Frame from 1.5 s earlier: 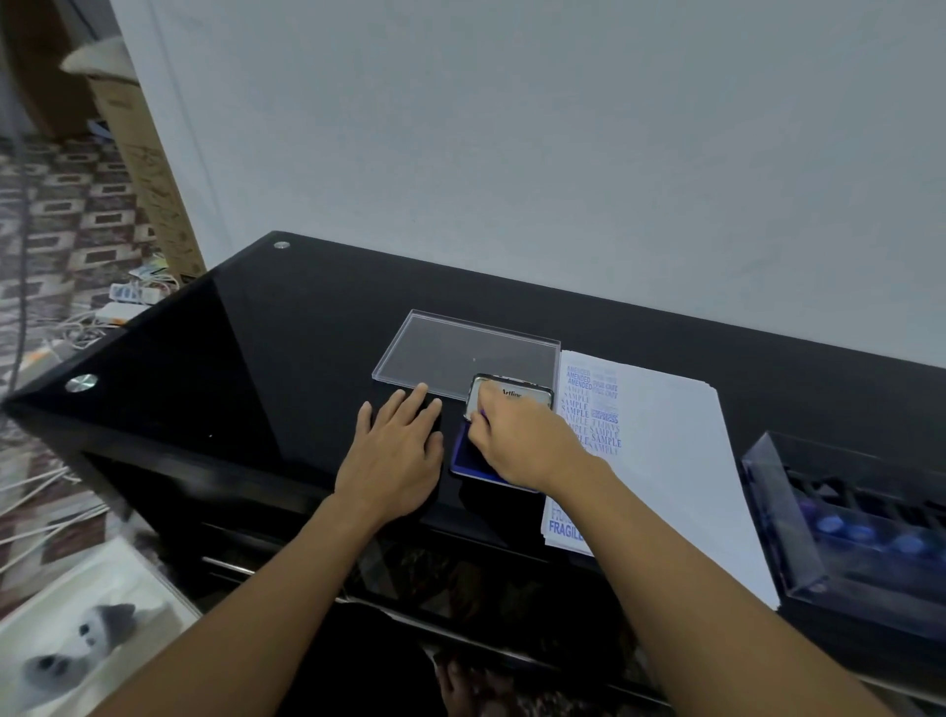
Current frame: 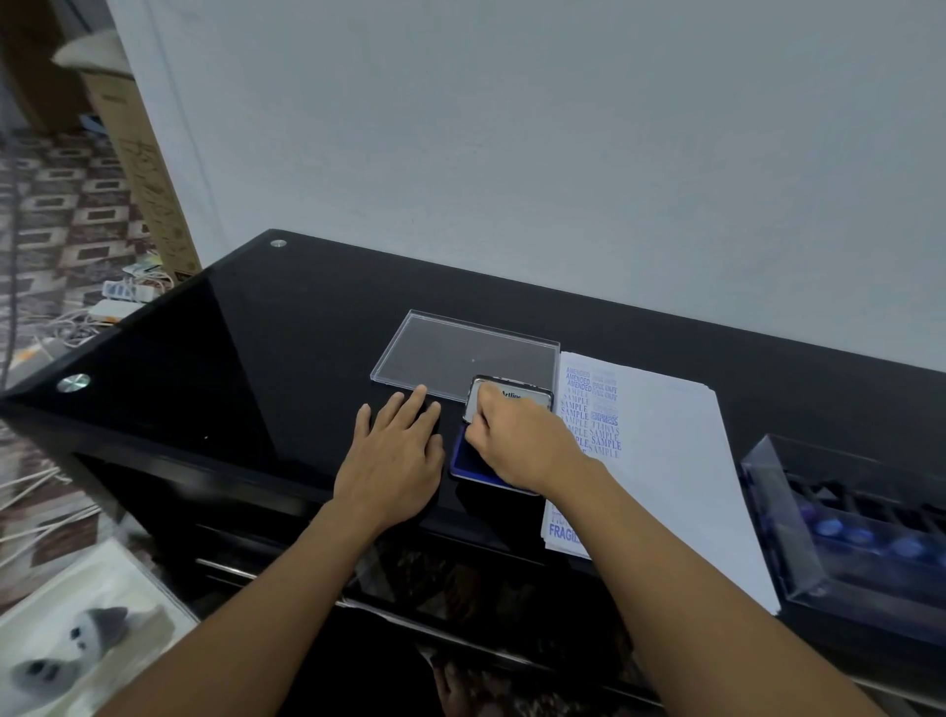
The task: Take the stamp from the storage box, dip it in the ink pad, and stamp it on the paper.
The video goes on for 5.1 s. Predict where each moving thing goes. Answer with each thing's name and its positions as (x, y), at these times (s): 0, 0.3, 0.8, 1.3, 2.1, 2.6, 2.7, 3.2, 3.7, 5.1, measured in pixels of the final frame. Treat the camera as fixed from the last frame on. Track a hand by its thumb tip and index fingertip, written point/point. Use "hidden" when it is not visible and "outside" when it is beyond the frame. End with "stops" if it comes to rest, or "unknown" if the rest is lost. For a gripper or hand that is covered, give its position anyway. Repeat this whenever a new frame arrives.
purple-handled rubber stamp: hidden hidden hidden hidden (519, 406) (614, 404) (622, 407) (623, 437) (611, 439) (605, 441)
left hand: (436, 433)/(435, 397) (436, 432)/(435, 398) (435, 431)/(433, 399) (437, 427)/(437, 393) (450, 404)/(454, 372) (536, 401)/(544, 370) (546, 406)/(552, 375) (580, 440)/(584, 411) (582, 452)/(589, 418) (583, 458)/(574, 447)
right hand: (474, 412)/(491, 419) (475, 413)/(490, 420) (476, 412)/(493, 421) (477, 414)/(492, 419) (513, 390)/(525, 406) (615, 378)/(623, 396) (621, 384)/(629, 401) (610, 422)/(623, 437) (597, 426)/(614, 438) (594, 427)/(611, 437)

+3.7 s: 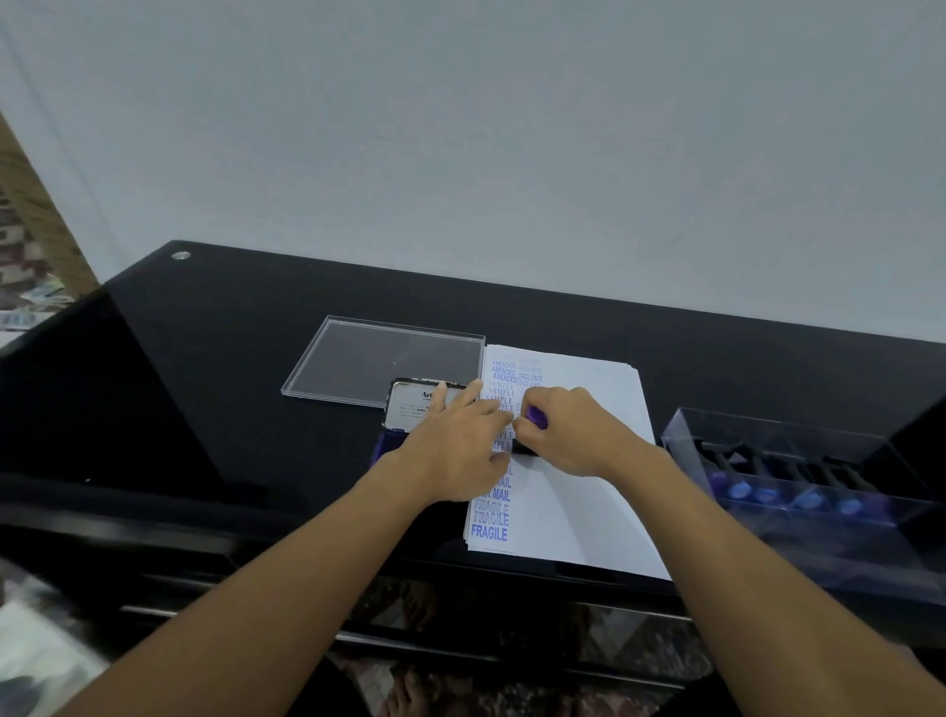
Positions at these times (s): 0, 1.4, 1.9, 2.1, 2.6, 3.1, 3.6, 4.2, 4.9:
purple-handled rubber stamp: (531, 430) (525, 432) (525, 432) (525, 433) (525, 434) (524, 433) (548, 411) (578, 382) (552, 375)
left hand: (504, 446)/(511, 410) (506, 451)/(499, 441) (507, 453)/(498, 441) (506, 451)/(499, 440) (507, 451)/(498, 442) (506, 451)/(498, 442) (507, 452)/(500, 441) (461, 391)/(468, 355) (425, 388)/(428, 345)
right hand: (515, 418)/(534, 428) (513, 419)/(530, 428) (513, 421)/(531, 430) (517, 423)/(534, 432) (516, 423)/(533, 434) (517, 423)/(535, 433) (514, 419)/(532, 428) (583, 361)/(593, 380) (553, 354)/(561, 363)

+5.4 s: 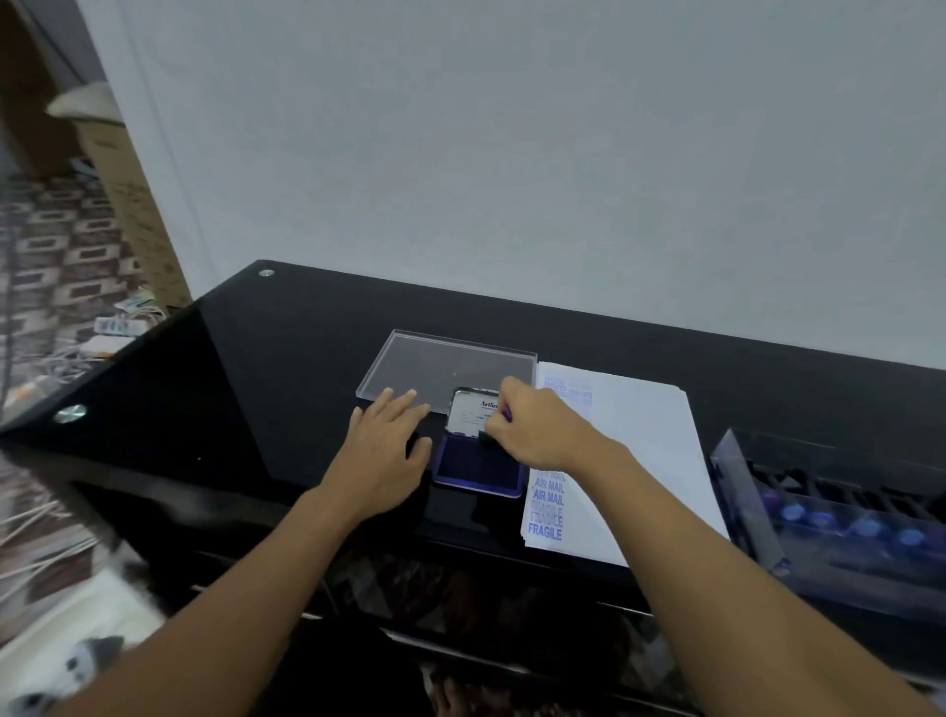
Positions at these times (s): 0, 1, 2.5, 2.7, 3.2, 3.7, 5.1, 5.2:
left hand: (424, 434)/(425, 400) (418, 449)/(426, 416) (421, 453)/(428, 418) (424, 451)/(429, 421) (421, 453)/(428, 418) (423, 449)/(428, 419) (424, 439)/(432, 410) (426, 436)/(435, 409)
right hand: (496, 413)/(506, 420) (484, 444)/(493, 445) (478, 444)/(488, 443) (480, 445)/(490, 444) (474, 444)/(486, 441) (482, 445)/(490, 444) stops

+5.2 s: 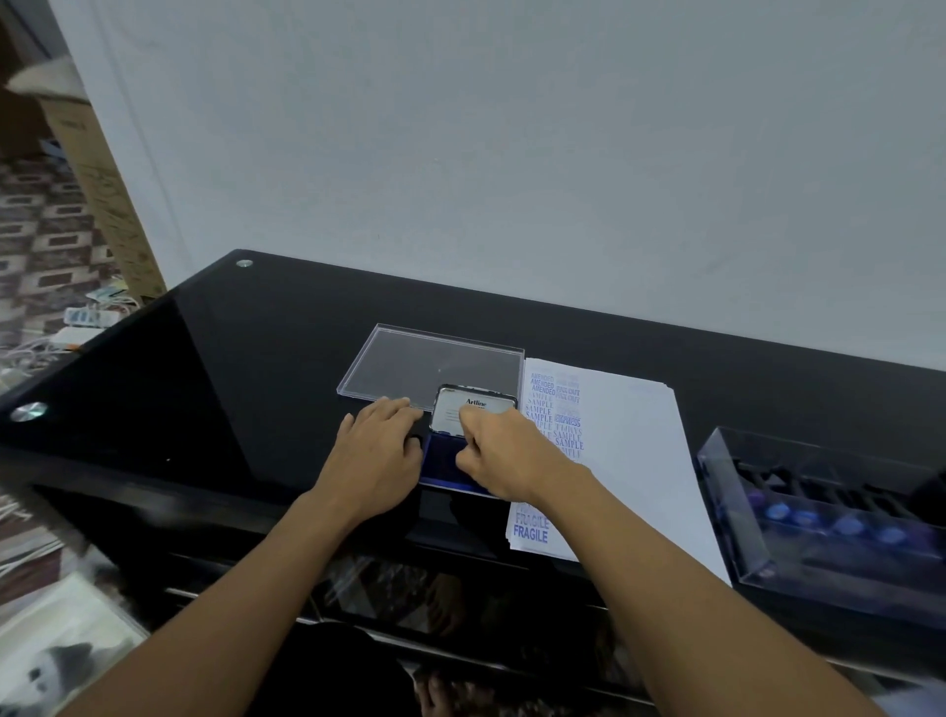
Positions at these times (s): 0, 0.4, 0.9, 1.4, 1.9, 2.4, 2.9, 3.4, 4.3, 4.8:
purple-handled rubber stamp: hidden hidden (532, 424) (577, 430) (583, 446) (571, 450) (564, 458) (565, 452) hidden hidden
left hand: (411, 435)/(420, 406) (421, 426)/(432, 400) (444, 416)/(456, 388) (494, 414)/(505, 389) (537, 461)/(540, 422) (539, 465)/(541, 431) (540, 469)/(537, 446) (551, 482)/(538, 454) (552, 484)/(542, 449) (554, 483)/(537, 458)
right hand: (471, 446)/(481, 445) (470, 446)/(480, 443) (532, 415)/(537, 421) (577, 405)/(592, 420) (571, 436)/(583, 443) (554, 440)/(566, 442) (552, 446)/(573, 450) stops

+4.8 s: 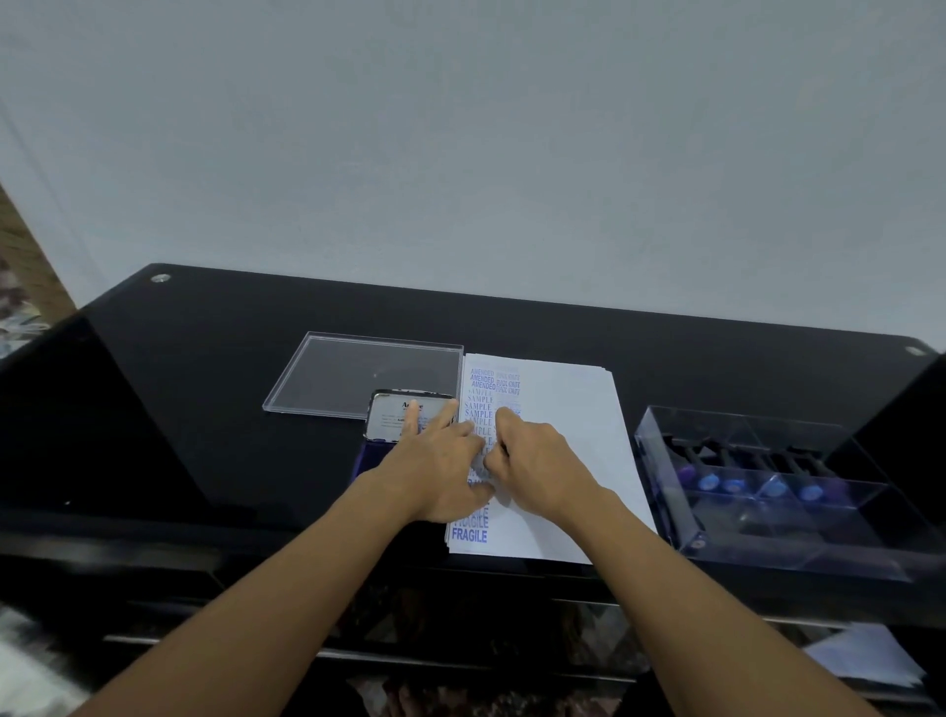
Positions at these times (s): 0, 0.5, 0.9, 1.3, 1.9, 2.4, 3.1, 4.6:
purple-handled rubber stamp: hidden hidden (498, 449) (496, 449) (501, 449) (505, 448) (589, 422) hidden
left hand: (492, 479)/(477, 455) (493, 480)/(480, 453) (490, 480)/(482, 449) (492, 480)/(481, 452) (491, 480)/(481, 455) (492, 478)/(483, 435) (502, 410)/(498, 373) (750, 484)/(738, 449)
right hand: (491, 443)/(509, 449) (490, 445)/(509, 448) (486, 440)/(506, 442) (489, 440)/(509, 444) (490, 441)/(507, 443) (498, 438)/(512, 443) (596, 412)/(590, 418) (823, 513)/(810, 528)

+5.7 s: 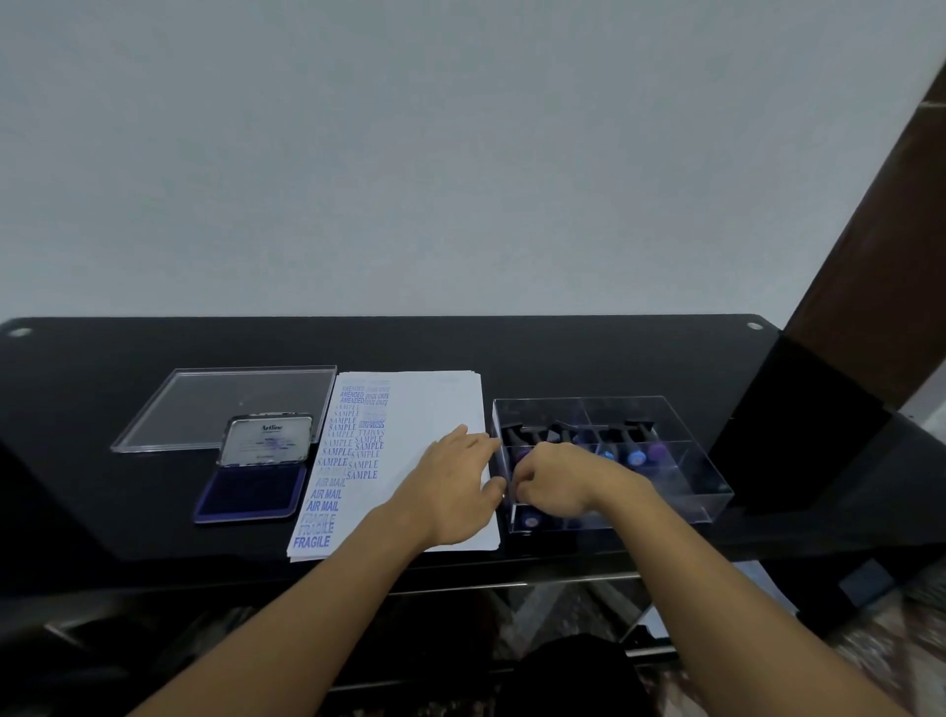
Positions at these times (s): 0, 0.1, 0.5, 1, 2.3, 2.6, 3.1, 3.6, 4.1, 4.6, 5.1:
dark blue-handled rubber stamp: (528, 510) (531, 508) (536, 438) (396, 408) (215, 458) hidden hidden hidden hidden hidden hidden
left hand: (498, 472)/(499, 434) (495, 471)/(497, 432) (455, 452)/(457, 412) (329, 435)/(331, 397) (173, 486)/(181, 447) (175, 489)/(183, 451) (176, 491)/(184, 453) (176, 491)/(184, 453) (176, 490)/(183, 452) (176, 490)/(183, 452) (155, 495)/(186, 456)
right hand: (522, 483)/(514, 501) (522, 484)/(514, 499) (532, 442)/(525, 454) (398, 401)/(389, 408) (203, 462)/(213, 465) (211, 470)/(221, 466) stops

